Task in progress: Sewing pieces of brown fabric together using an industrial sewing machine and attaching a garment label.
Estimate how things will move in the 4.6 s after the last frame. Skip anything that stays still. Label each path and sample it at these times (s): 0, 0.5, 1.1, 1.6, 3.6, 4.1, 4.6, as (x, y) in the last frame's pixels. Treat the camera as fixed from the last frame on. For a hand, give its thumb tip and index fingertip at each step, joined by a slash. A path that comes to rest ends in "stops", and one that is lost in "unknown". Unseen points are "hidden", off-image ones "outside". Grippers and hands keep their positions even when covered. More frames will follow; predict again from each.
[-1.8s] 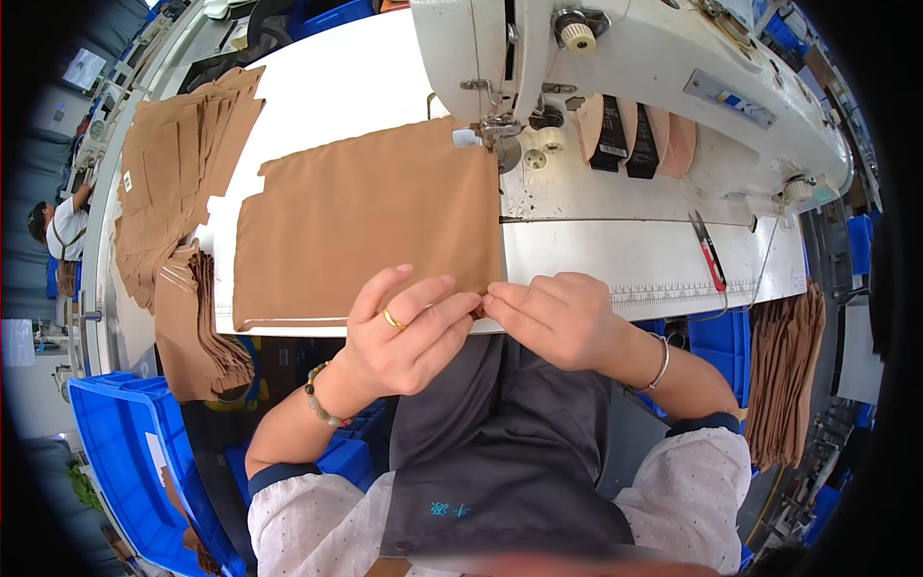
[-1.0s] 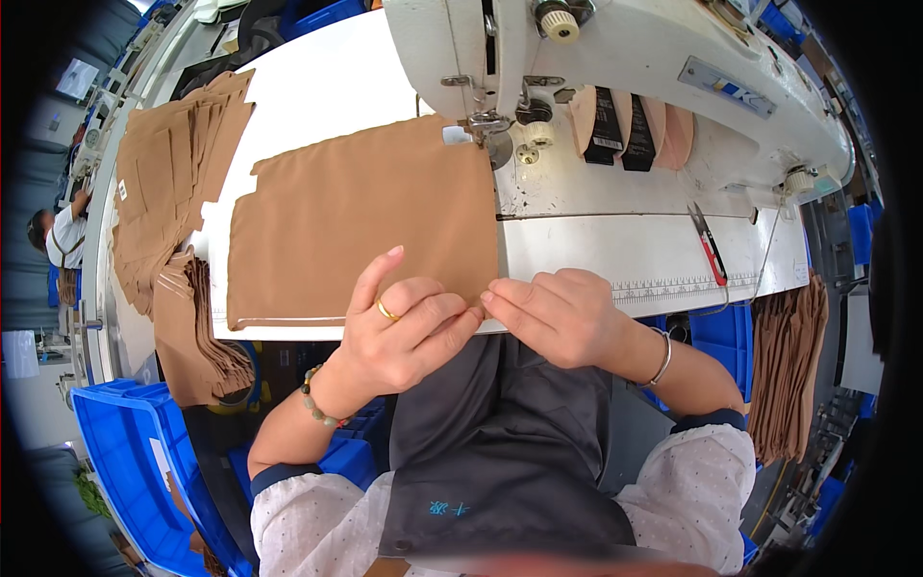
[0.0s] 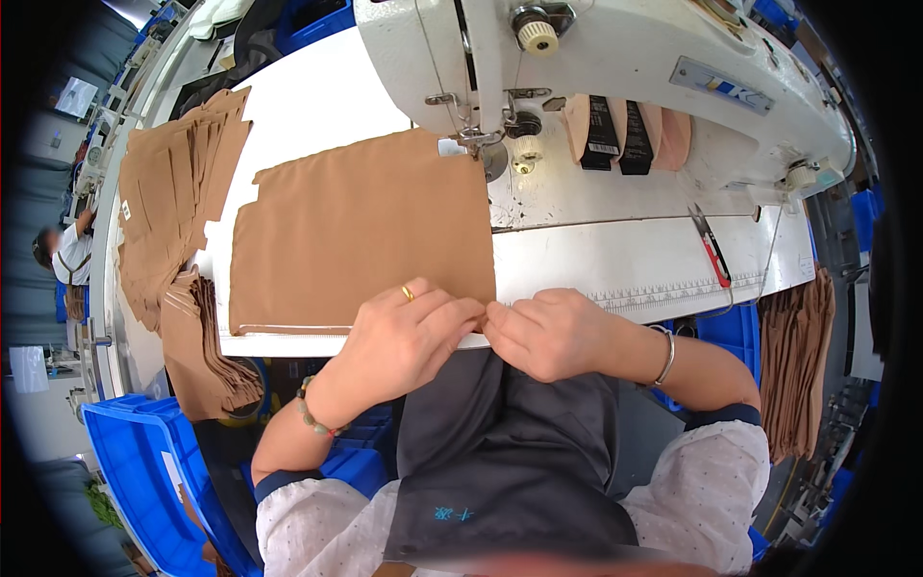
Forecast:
brown fabric bag lining: (363, 234) (364, 233) (358, 205) (349, 173) (349, 159) (341, 154) (341, 150)
left hand: (465, 329)/(473, 308) (466, 289)/(460, 261) (468, 246)/(469, 202) (459, 198)/(458, 160) (453, 223)/(462, 211) (450, 204)/(460, 193) (446, 198)/(460, 182)
right hand: (506, 335)/(500, 323) (509, 334)/(512, 328) (506, 291)/(517, 288) (498, 235)/(506, 230) (512, 229)/(502, 221) (507, 207)/(497, 200) (510, 201)/(507, 190)

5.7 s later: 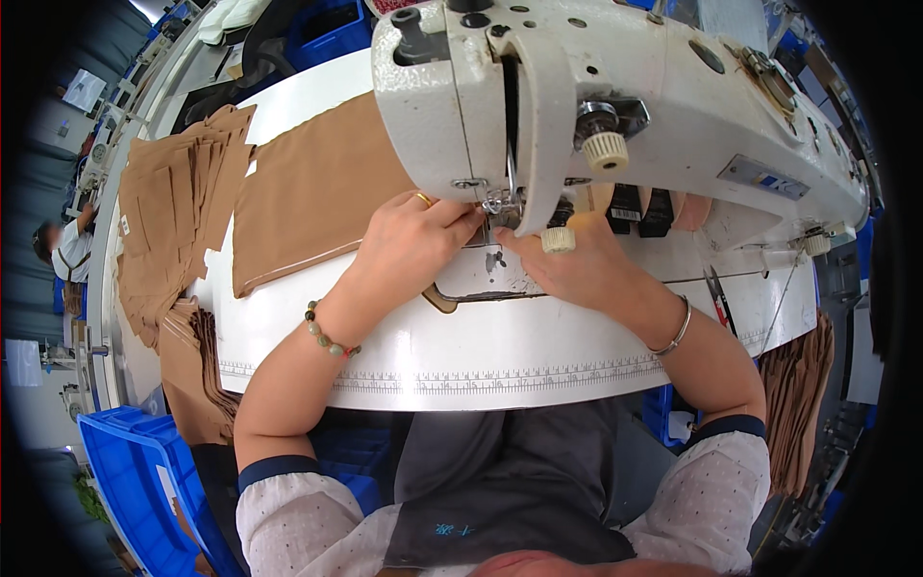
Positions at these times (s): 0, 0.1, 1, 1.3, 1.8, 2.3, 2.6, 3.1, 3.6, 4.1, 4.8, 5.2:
brown fabric bag lining: (346, 188) (346, 187) (347, 179) (312, 240) (333, 401) (416, 409) (433, 439) (412, 469) (410, 467) (283, 363) (382, 287) (383, 280)
left hand: (455, 232)/(470, 215) (456, 231)/(470, 214) (401, 227)/(395, 216) (360, 265)/(341, 265) (161, 400)/(137, 401) (407, 325)/(387, 318) (418, 392)/(405, 390) (391, 408)/(383, 407) (366, 393)/(369, 386) (374, 262)/(371, 243) (476, 222)/(473, 190) (476, 211)/(481, 175)
right hand: (528, 256)/(535, 254) (526, 256)/(534, 253) (522, 254)/(523, 246) (498, 300)/(497, 272) (546, 382)/(499, 362) (505, 455)/(489, 427) (480, 419)/(488, 371) (476, 430)/(480, 421) (468, 474)/(442, 458) (431, 372)/(432, 367) (495, 321)/(505, 314) (497, 313)/(503, 303)

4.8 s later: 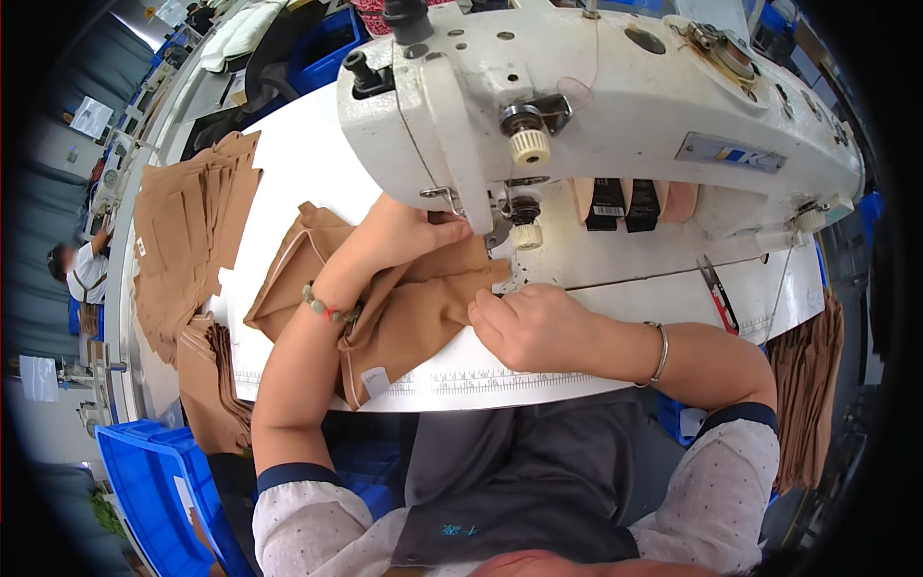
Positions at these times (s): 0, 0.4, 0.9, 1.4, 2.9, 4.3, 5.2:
brown fabric bag lining: (382, 296) (383, 289) (382, 284) (354, 270) (349, 228) (355, 244) (339, 275)
left hand: (467, 230)/(464, 200) (467, 220)/(470, 186) (454, 219)/(454, 187) (452, 281)/(452, 242) (451, 238)/(454, 222) (269, 239)/(249, 230) (405, 293)/(392, 282)
right hand: (490, 324)/(500, 316) (492, 316)/(498, 306) (499, 307)/(489, 290) (498, 298)/(498, 290) (499, 278)/(488, 254) stops

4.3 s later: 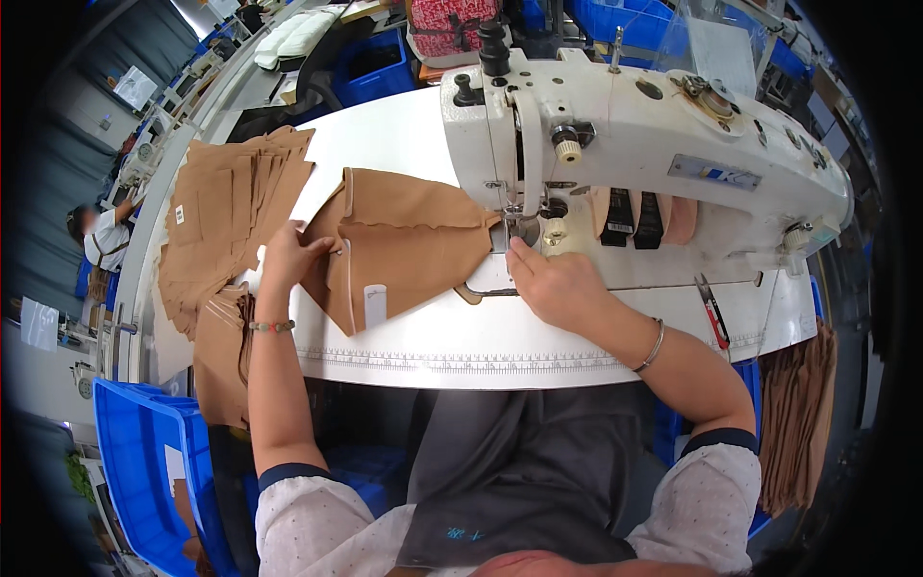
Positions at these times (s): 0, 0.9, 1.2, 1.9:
brown fabric bag lining: (392, 242) (382, 262) (388, 282) (407, 332)
left hand: (314, 225)/(295, 214) (439, 285)/(428, 274) (391, 284)/(390, 285) (372, 303)/(365, 298)
right hand: (529, 279)/(517, 254) (526, 277)/(519, 256) (495, 309)/(494, 291) (466, 322)/(475, 317)

